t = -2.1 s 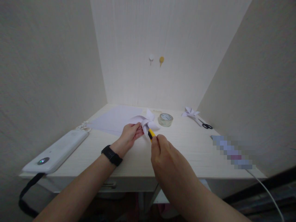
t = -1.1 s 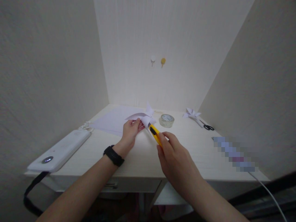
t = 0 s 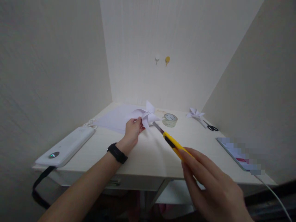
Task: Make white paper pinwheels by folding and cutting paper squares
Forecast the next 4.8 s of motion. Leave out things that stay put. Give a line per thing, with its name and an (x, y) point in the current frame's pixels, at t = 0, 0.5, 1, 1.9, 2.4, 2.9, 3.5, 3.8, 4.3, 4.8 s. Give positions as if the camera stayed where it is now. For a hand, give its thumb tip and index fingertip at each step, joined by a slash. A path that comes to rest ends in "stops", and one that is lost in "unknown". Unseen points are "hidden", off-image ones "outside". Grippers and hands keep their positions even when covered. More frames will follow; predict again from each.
white paper pinwheel: (148, 115) (149, 117) (150, 117) (153, 121) (156, 125) (157, 128) stops
yellow utility knife: (175, 145) (194, 136) (199, 130) (186, 127) (192, 134) stops
left hand: (140, 118)/(141, 119) (142, 118)/(142, 120) (143, 119)/(143, 121) (146, 120)/(146, 123) (149, 124)/(149, 127) (152, 123)/(151, 128) (153, 125)/(152, 129) (154, 125)/(154, 128) (154, 125)/(155, 129) (154, 125)/(155, 131)
right hand: (187, 169)/(178, 151) (199, 142)/(200, 137) (199, 133)/(201, 131) (185, 128)/(185, 124) (166, 126)/(161, 127) (165, 127)/(161, 129) (167, 131)/(161, 134) stops

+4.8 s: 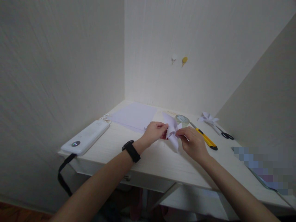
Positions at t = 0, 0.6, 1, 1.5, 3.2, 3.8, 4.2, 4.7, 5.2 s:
white paper pinwheel: (173, 130) (172, 132) (173, 130) (176, 131) (169, 127) (173, 128) (176, 132) (176, 131) (183, 128)
left hand: (168, 125)/(169, 131) (169, 127)/(168, 134) (169, 127)/(170, 133) (171, 131)/(171, 130) (171, 128)/(166, 134) (170, 134)/(166, 136) (174, 132)/(171, 134) (172, 129)/(172, 131) (179, 124)/(178, 126)
right hand: (183, 135)/(176, 137) (181, 137)/(174, 138) (181, 136)/(174, 138) (181, 135)/(178, 135) (177, 130)/(174, 132) (186, 132)/(185, 133) (181, 133)/(178, 135) (178, 132)/(176, 132) (183, 130)/(184, 131)

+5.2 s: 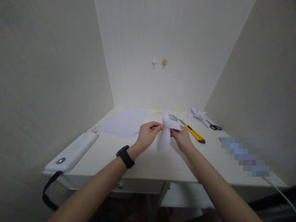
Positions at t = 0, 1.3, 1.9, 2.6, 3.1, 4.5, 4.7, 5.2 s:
white paper pinwheel: (167, 128) (173, 130) (168, 119) stops
rolled white paper stick: (136, 133) hidden (155, 119) (153, 132) (156, 131) (154, 136) (153, 136) (154, 133)
left hand: (162, 126)/(163, 127) (153, 130)/(150, 130) (157, 120)/(158, 118) (164, 120)/(166, 116) (163, 120)/(166, 116) (162, 121)/(164, 118) stops
right hand: (167, 130)/(168, 132) (173, 131)/(172, 125) (168, 124)/(167, 123) (171, 123)/(169, 123) (172, 123)/(170, 123) (169, 125)/(168, 125) stops

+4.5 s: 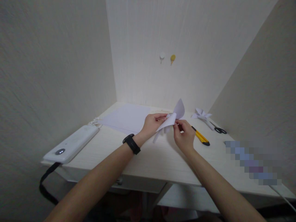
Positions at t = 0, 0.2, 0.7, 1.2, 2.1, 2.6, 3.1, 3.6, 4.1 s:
white paper pinwheel: (173, 118) (173, 118) (175, 117) (172, 120) (171, 122) (173, 124) (173, 123) (173, 122) (179, 117)
rolled white paper stick: (158, 134) (157, 134) (158, 130) (157, 133) (162, 135) (166, 144) (170, 146) (161, 143) hidden
left hand: (167, 118)/(169, 115) (168, 118)/(170, 116) (167, 117)/(170, 117) (167, 118)/(169, 118) (166, 119)/(165, 123) (169, 121)/(166, 126) (168, 121)/(165, 126) (168, 121)/(166, 126) (171, 127)/(172, 129)
right hand: (175, 123)/(173, 124) (175, 124)/(173, 123) (175, 122)/(174, 122) (174, 122)/(173, 123) (172, 125)/(171, 124) (173, 127)/(171, 127) (172, 128)/(170, 127) (172, 126)/(171, 126) (181, 120)/(179, 121)

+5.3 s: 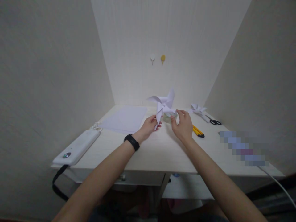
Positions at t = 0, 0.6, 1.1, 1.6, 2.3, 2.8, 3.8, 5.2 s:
white paper pinwheel: (164, 105) (174, 104) (168, 104) (162, 102) (160, 106) (189, 99) (190, 108) (187, 109)
rolled white paper stick: (158, 123) (159, 116) (161, 118) (163, 119) (165, 121) (193, 111) (193, 115) (193, 117)
left hand: (160, 119)/(162, 118) (165, 125)/(165, 122) (163, 122)/(163, 119) unknown
right hand: (173, 117)/(176, 111) (162, 114)/(159, 115) (165, 118)/(167, 114) (152, 119)/(152, 115) (166, 129)/(168, 130) (193, 114)/(195, 117) (195, 118)/(197, 119) (172, 124)/(173, 117)

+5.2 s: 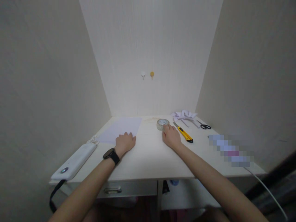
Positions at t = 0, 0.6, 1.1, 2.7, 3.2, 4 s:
white paper sheet: (121, 128) (121, 129) (120, 129) (131, 136) (142, 135) (155, 142)
left hand: (135, 137)/(131, 137) (132, 141)/(131, 139) (127, 137)/(129, 137) (145, 149)/(146, 145) (128, 130)/(125, 133) (139, 140)/(137, 142)
right hand: (165, 131)/(165, 125) (182, 133)/(183, 131) (182, 134)/(184, 132) (142, 133)/(145, 135) (154, 133)/(158, 135) (164, 137)/(162, 134)

